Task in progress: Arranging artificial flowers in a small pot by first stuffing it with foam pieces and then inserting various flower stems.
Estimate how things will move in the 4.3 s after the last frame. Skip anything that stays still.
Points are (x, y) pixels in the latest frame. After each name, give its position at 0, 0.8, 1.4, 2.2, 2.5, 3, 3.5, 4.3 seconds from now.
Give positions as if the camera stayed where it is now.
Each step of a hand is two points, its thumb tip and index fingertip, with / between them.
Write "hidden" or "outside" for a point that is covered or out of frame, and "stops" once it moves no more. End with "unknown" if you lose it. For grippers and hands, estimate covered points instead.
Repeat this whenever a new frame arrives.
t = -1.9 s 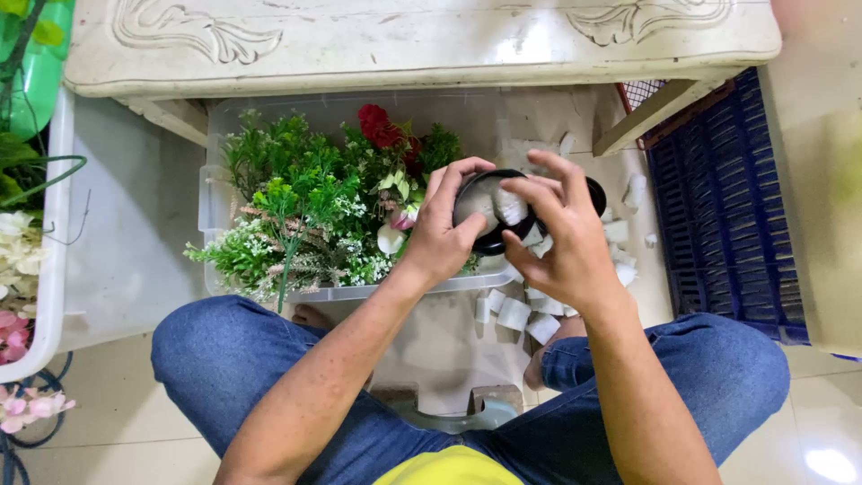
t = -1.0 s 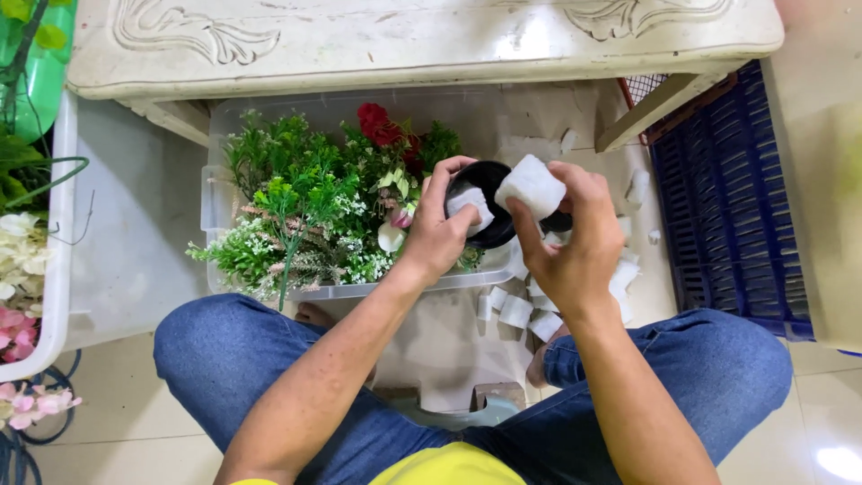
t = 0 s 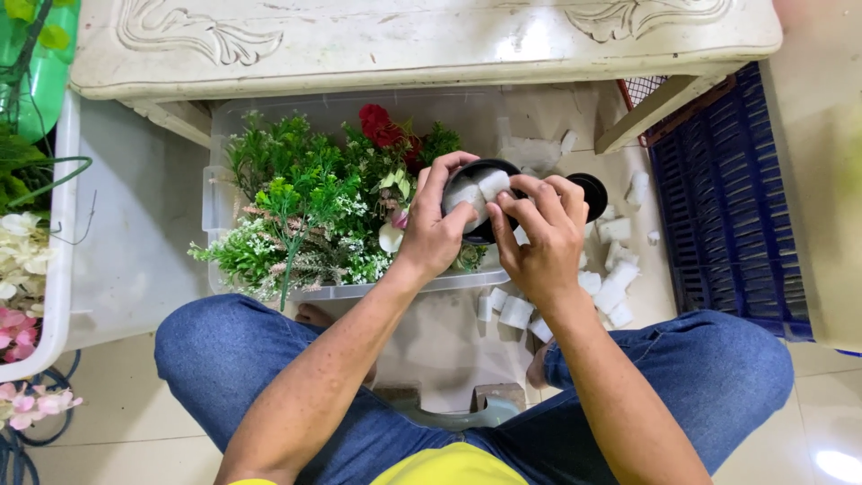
small black plastic pot: (482, 201) (490, 203) (495, 231) (495, 217) (484, 204) (475, 202) (470, 190) (471, 194)
white foam piece: (466, 203) (472, 207) (484, 225) (479, 219) (471, 206) (462, 205) stops
white foam piece: (494, 186) (496, 196) (508, 228) (509, 218) (501, 198) (490, 193) (483, 182) (484, 186)
left hand: (473, 212)/(477, 159) (478, 214)/(489, 164) (484, 230)/(501, 191) (487, 224)/(498, 184) (495, 207)/(487, 171) (489, 200)/(473, 170) (479, 194)/(466, 170) (474, 197)/(465, 171)
right hand: (493, 198)/(499, 200) (507, 214)/(487, 187) (501, 252)/(497, 210) (501, 245)/(495, 193) (513, 213)/(502, 190) (554, 237)/(548, 241) (492, 298)/(486, 295) (476, 294)/(482, 277)

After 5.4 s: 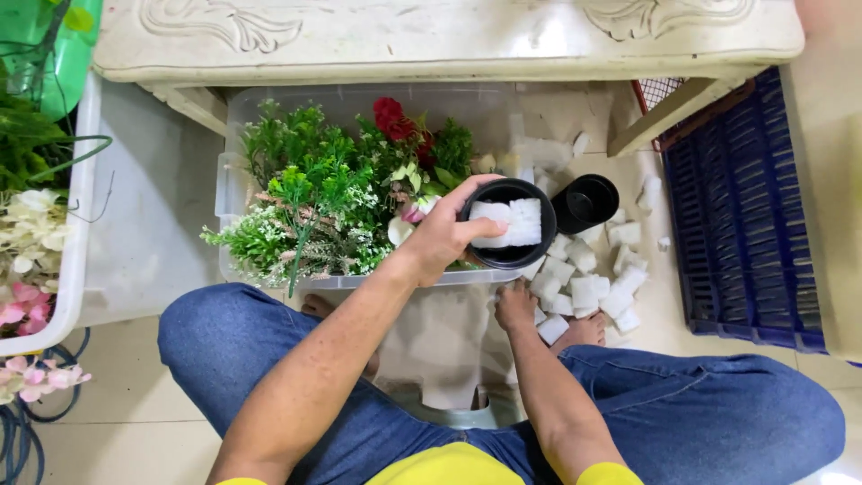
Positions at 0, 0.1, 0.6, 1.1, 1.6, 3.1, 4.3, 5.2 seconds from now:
small black plastic pot: (506, 224) (508, 226) (506, 219) (504, 204) (508, 208) (507, 219) (512, 215) (508, 189)
white foam piece: (489, 224) (492, 226) (494, 229) (499, 216) (491, 206) (490, 209) (494, 210) (491, 200)
white foam piece: (525, 221) (527, 224) (517, 205) (514, 187) (524, 203) (520, 221) (516, 223) (507, 210)
white foam piece: hidden hidden hidden (583, 204) (568, 172) (528, 185) (515, 190) (518, 171)
white foam piece: hidden hidden hidden (614, 209) (601, 200) (570, 220) (554, 223) (568, 220)
left hand: (507, 230)/(506, 186) (508, 232)/(504, 185) (510, 227)/(498, 174) (507, 211)/(477, 174) (509, 207)/(489, 171) (506, 212)/(489, 181) (512, 206)/(493, 181) (494, 173)/(491, 157)
right hand: (498, 305)/(499, 294) (498, 307)/(499, 295) (530, 311)/(534, 301) (590, 213)/(595, 190) (570, 203)/(576, 178) (560, 222)/(548, 214) (545, 231)/(534, 214) (552, 223)/(544, 210)

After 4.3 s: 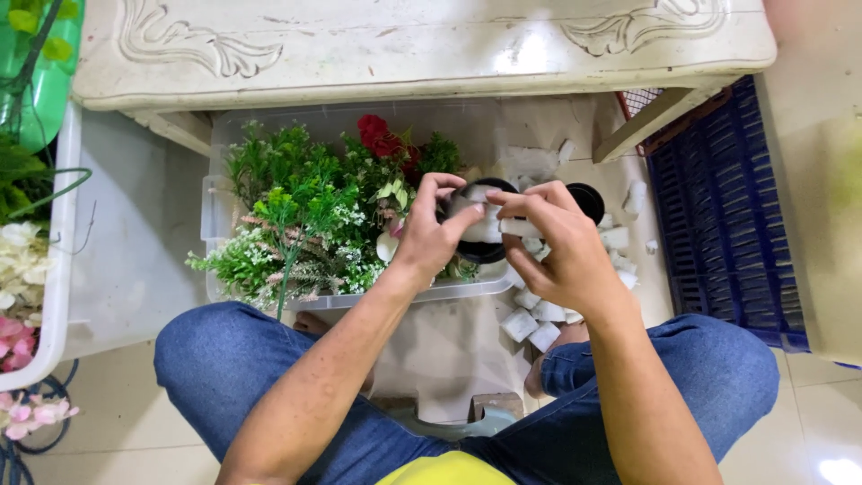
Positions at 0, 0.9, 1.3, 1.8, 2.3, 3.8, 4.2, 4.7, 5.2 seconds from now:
small black plastic pot: (485, 220) (478, 195) (484, 202) (490, 195) (494, 206) (483, 213) (481, 211) (486, 177) (492, 183)
white foam piece: (467, 216) (462, 206) (476, 221) (496, 212) hidden hidden hidden hidden hidden
white foam piece: (489, 228) (478, 215) (495, 218) (508, 201) hidden hidden hidden hidden hidden
white foam piece: (481, 197) (486, 177) (484, 180) (479, 178) (480, 191) (467, 196) (462, 194) (469, 162) (486, 165)
white foam piece: (520, 226) (531, 224) (542, 221) (546, 185) (521, 177) (501, 189) (496, 189) (506, 159) (524, 179)
left hand: (484, 211)/(465, 187) (462, 180)/(461, 165) (464, 188)/(457, 182) (490, 208)/(466, 162) (495, 211)/(464, 176) (487, 206)/(474, 168) (490, 202)/(474, 169) (465, 192)/(456, 158) (465, 189)/(475, 150)
right hand: (512, 235)/(500, 219) (517, 227)/(509, 215) (527, 222)/(517, 207) (547, 191)/(581, 165) (532, 185)/(522, 175) (505, 203)/(500, 182) (502, 207)/(486, 186) (467, 253)/(506, 154) (486, 225)/(531, 186)

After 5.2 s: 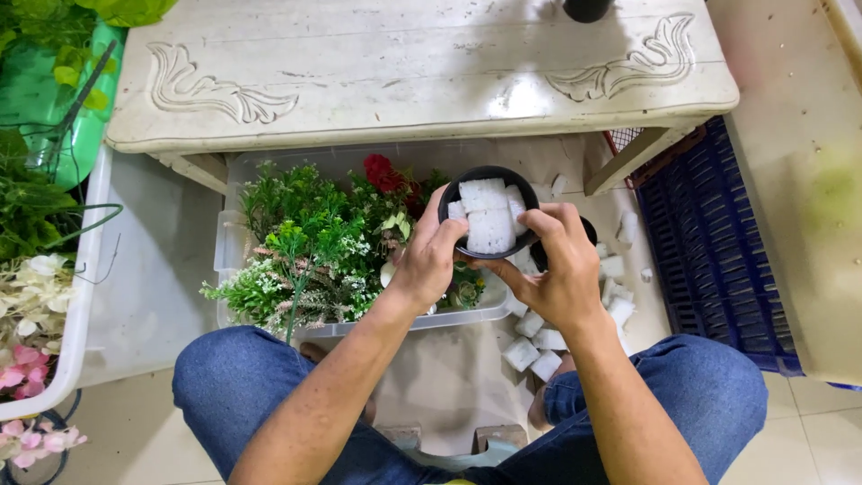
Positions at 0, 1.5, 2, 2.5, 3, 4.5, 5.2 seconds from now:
small black plastic pot: (488, 212) (494, 220) (498, 225) (497, 218) (486, 228) (479, 247) (480, 248)
white foam piece: (482, 195) (488, 204) (495, 205) (498, 199) (497, 214) hidden hidden
white foam piece: (516, 207) (517, 218) (523, 220) (524, 228) hidden hidden hidden
left hand: (463, 218)/(471, 183) (478, 232)/(474, 192) (470, 222)/(483, 192) (486, 225)/(474, 182) (463, 206)/(474, 195) (470, 218)/(475, 219) (470, 219)/(476, 221)
right hand: (483, 250)/(522, 214) (478, 262)/(477, 212) (479, 261)/(480, 202) (472, 262)/(517, 186) (465, 271)/(502, 217) (453, 288)/(493, 212) (458, 289)/(492, 208)

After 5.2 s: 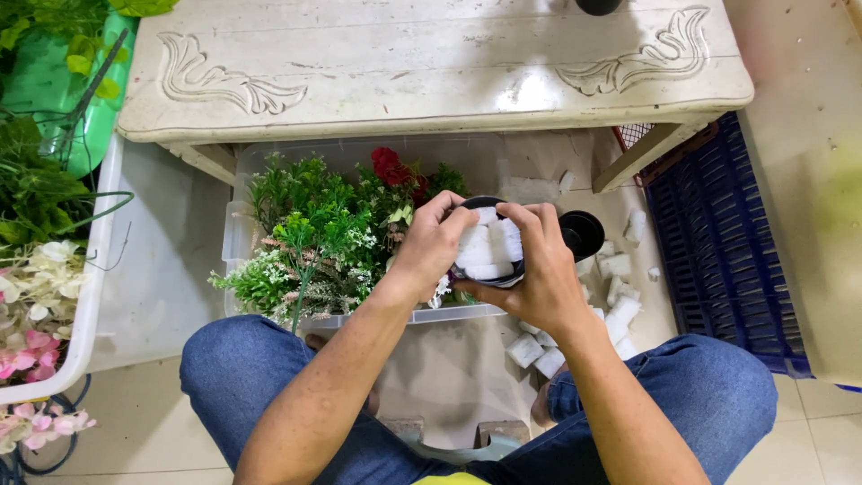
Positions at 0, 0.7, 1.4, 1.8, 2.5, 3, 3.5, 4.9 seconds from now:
left hand: (477, 213)/(484, 216) (490, 194)/(495, 192) (482, 202)/(493, 195) (481, 199)/(492, 196) (480, 211)/(490, 207) (483, 207)/(493, 207) (491, 207)/(494, 205) (484, 211)/(472, 196)
right hand: (464, 284)/(500, 203) (463, 274)/(494, 204) (460, 276)/(484, 203) (461, 271)/(509, 214) (461, 272)/(506, 226) (464, 272)/(506, 213) (466, 269)/(505, 208) (481, 273)/(504, 228)

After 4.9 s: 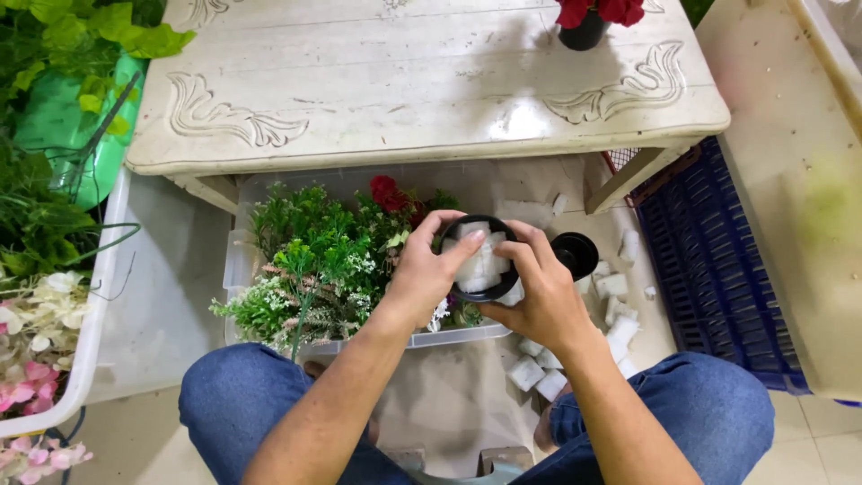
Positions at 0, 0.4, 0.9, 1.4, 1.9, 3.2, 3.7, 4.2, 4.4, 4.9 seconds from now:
small black plastic pot: (480, 257) (482, 251) (455, 213) (365, 190) (341, 184) (328, 183) (334, 179) (361, 191) (361, 191) (353, 189)
white foam piece: hidden hidden (471, 206) (384, 180) (358, 174) (342, 172) (351, 168) (377, 180) (378, 180) (371, 179)
green sprig with tiny white flowers: hidden hidden hidden (356, 314) (356, 314) (356, 314) (400, 279) (414, 278) (416, 275) (420, 273)
left hand: (481, 234)/(469, 220) (487, 240)/(480, 215) (471, 233)/(451, 195) (378, 196)/(357, 176) (349, 195)/(331, 170) (330, 189)/(322, 167) (333, 193)/(324, 167) (365, 204)/(348, 178) (368, 204)/(349, 177) (359, 202)/(343, 176)
right hand: (478, 294)/(499, 251) (477, 285)/(502, 237) (493, 269)/(522, 207) (378, 310)/(377, 302) (363, 267)/(365, 256) (374, 266)/(376, 233) (433, 244)/(434, 207) (444, 278)/(455, 255) (444, 278)/(454, 254) (460, 242)/(470, 231)

